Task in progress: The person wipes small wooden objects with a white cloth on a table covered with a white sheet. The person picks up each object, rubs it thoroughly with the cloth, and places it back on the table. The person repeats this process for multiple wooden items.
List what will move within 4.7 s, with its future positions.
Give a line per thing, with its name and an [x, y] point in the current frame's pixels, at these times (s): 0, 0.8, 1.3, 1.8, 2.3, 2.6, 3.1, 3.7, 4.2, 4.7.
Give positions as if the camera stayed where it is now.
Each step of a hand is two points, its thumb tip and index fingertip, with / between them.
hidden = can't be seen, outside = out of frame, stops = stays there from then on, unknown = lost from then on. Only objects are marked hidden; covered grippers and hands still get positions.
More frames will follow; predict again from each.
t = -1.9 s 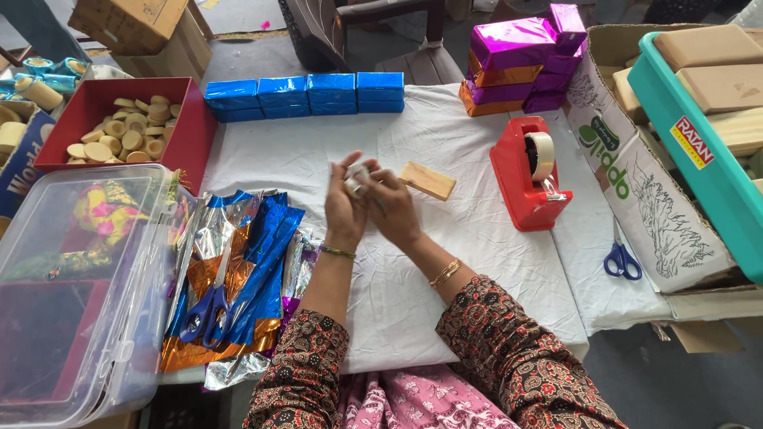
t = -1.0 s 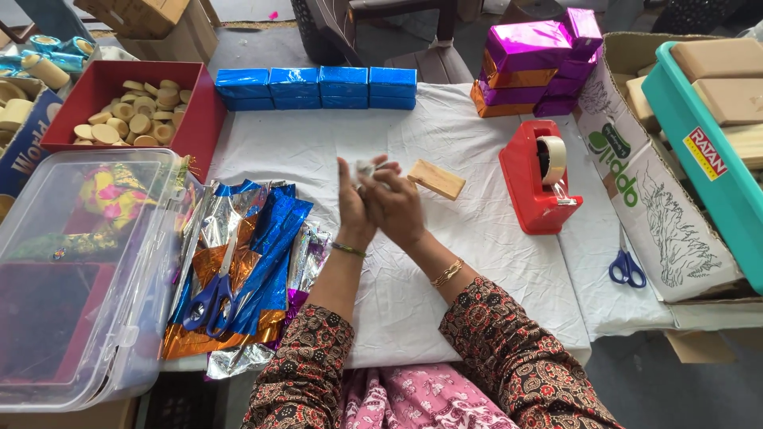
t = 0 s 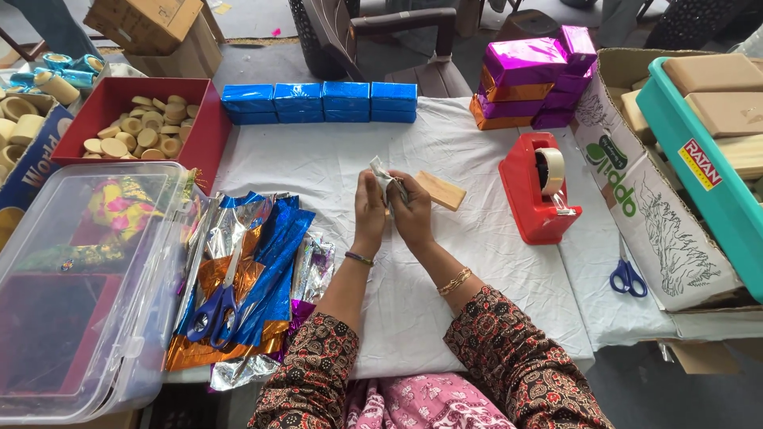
white cloth: [380, 175] [379, 200] [377, 202] [381, 200] [393, 177] [394, 179] [398, 177] [411, 170] [398, 175] [406, 172]
small round wooden cup: hidden hidden hidden hidden [376, 185] [383, 189] [392, 187] [404, 184] [391, 186] hidden
left hand: [369, 176]/[385, 184] [361, 175]/[382, 179] [359, 175]/[378, 169] [367, 177]/[385, 169] [378, 178]/[378, 169] [391, 183]/[389, 171] [399, 186]/[396, 182] [408, 190]/[402, 182] stops
right hand: [390, 185]/[386, 174] [376, 196]/[368, 193] [373, 194]/[363, 192] [379, 194]/[369, 194] [399, 180]/[395, 166] [396, 183]/[394, 166] [400, 181]/[396, 163] [415, 168]/[408, 167] [400, 175]/[397, 165] [411, 174]/[407, 161]

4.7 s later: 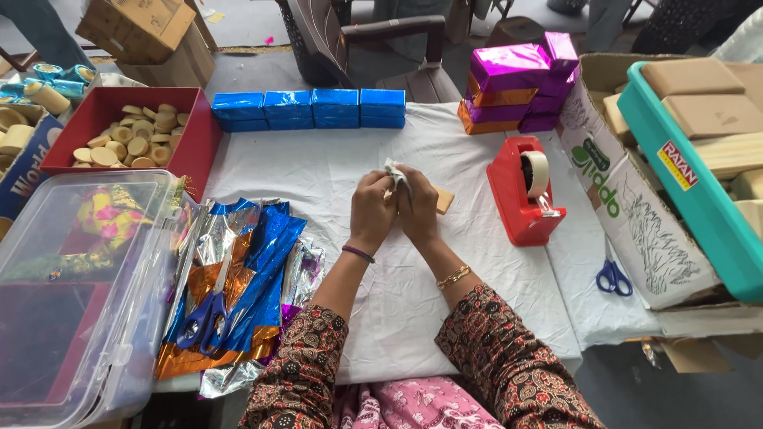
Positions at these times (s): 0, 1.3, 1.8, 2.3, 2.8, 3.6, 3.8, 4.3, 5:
white cloth: [396, 175] [401, 172] [401, 175] [467, 154] [456, 168] [416, 210] [406, 210] [373, 200] [392, 195]
flat wooden box lid: [442, 199] [442, 199] [442, 199] [442, 199] [442, 199] [393, 194] [392, 189] [405, 186] [365, 195]
wooden box base with round holes: [391, 206] [391, 206] [391, 206] [391, 206] [391, 206] [389, 206] [389, 201] [382, 202] [372, 202]
left hand: [394, 189]/[395, 182] [402, 191]/[402, 177] [392, 183]/[392, 182] [404, 212]/[393, 191] [392, 201]/[389, 186] [399, 227]/[380, 188] [390, 212]/[379, 183] [385, 210]/[377, 191] [391, 218]/[382, 193]
right hand: [401, 176]/[396, 164] [411, 173]/[404, 169] [402, 183]/[396, 164] [465, 155]/[467, 145] [450, 164]/[455, 161] [413, 207]/[409, 213] [406, 205]/[400, 210] [384, 204]/[376, 192] [394, 194]/[394, 183]

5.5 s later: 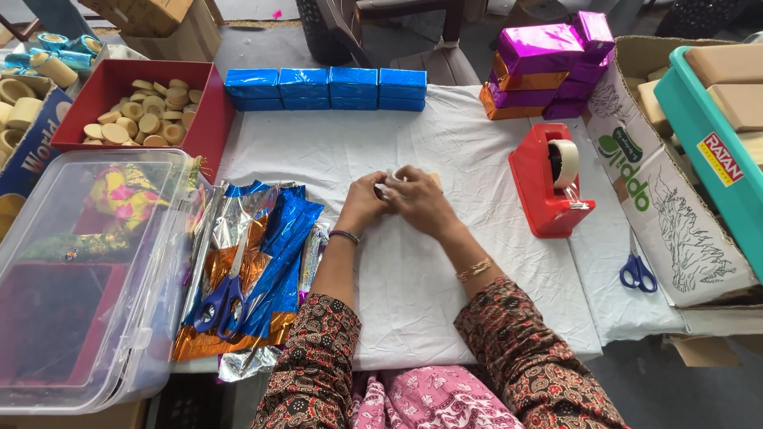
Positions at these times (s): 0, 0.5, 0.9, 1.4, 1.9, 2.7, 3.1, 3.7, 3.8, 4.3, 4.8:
white cloth: [386, 186] [406, 194] [410, 190] [438, 171] [434, 173] [435, 171] [435, 174] [438, 186] [429, 176] [454, 165] [404, 161]
flat wooden box lid: [427, 181] [398, 186] [403, 190] [419, 179] [414, 182] [415, 184] [415, 184] [417, 186] [416, 190] [433, 172] [405, 187]
wooden box base with round holes: [396, 193] [396, 193] [400, 195] [416, 187] [414, 191] [415, 193] [415, 193] [417, 195] [415, 197] [427, 180] [399, 197]
left hand: [398, 202]/[393, 179] [402, 206]/[394, 182] [407, 204]/[396, 180] [407, 195]/[396, 162] [411, 202]/[396, 183] [411, 205]/[398, 186] [409, 206]/[397, 186] [411, 207]/[399, 183] [416, 207]/[404, 176] [423, 188]/[414, 168] [378, 162]/[398, 157]
right hand: [390, 192]/[389, 177] [404, 188]/[401, 184] [409, 179]/[408, 176] [432, 164]/[437, 156] [423, 168]/[427, 166] [423, 166]/[425, 167] [427, 165]/[428, 165] [436, 163]/[435, 164] [427, 168]/[425, 166] [439, 160]/[438, 155] [404, 178]/[400, 167]

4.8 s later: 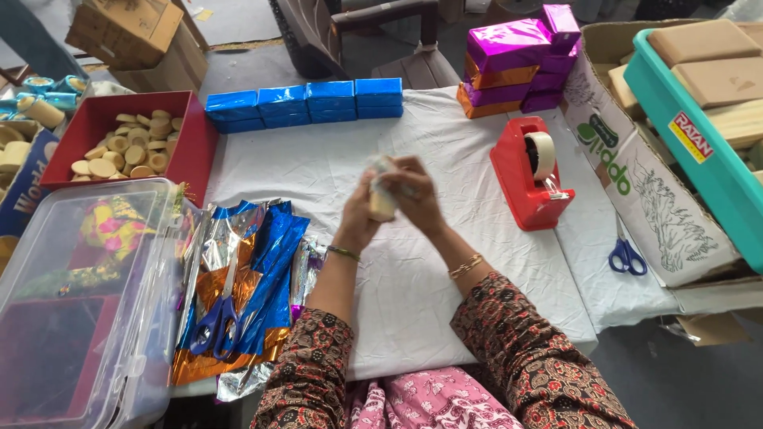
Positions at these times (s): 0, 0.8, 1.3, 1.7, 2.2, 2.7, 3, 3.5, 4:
white cloth: [384, 173] [455, 160] [457, 172] [404, 187] [409, 177] [407, 187] [406, 194] [376, 202] hidden
flat wooden box lid: [381, 200] [411, 204] [403, 194] [387, 199] [388, 198] [387, 200] [390, 197] [424, 189] [419, 184]
wooden box base with round holes: [381, 209] [413, 210] [403, 203] [390, 207] [391, 206] [390, 208] [390, 204] hidden hidden
left hand: [361, 175]/[381, 168] [414, 197]/[391, 184] [399, 218]/[391, 185] [392, 220]/[379, 194] [397, 224]/[382, 194] [396, 223]/[385, 200] [391, 210]/[387, 180] [396, 209]/[380, 163] [387, 197]/[385, 195]
right hand: [386, 189]/[380, 179] [450, 156]/[458, 147] [454, 171]/[453, 160] [400, 190]/[399, 185] [397, 188]/[397, 184] [402, 186]/[403, 183] [401, 184]/[406, 166] [382, 200]/[380, 194] [385, 197]/[381, 176]

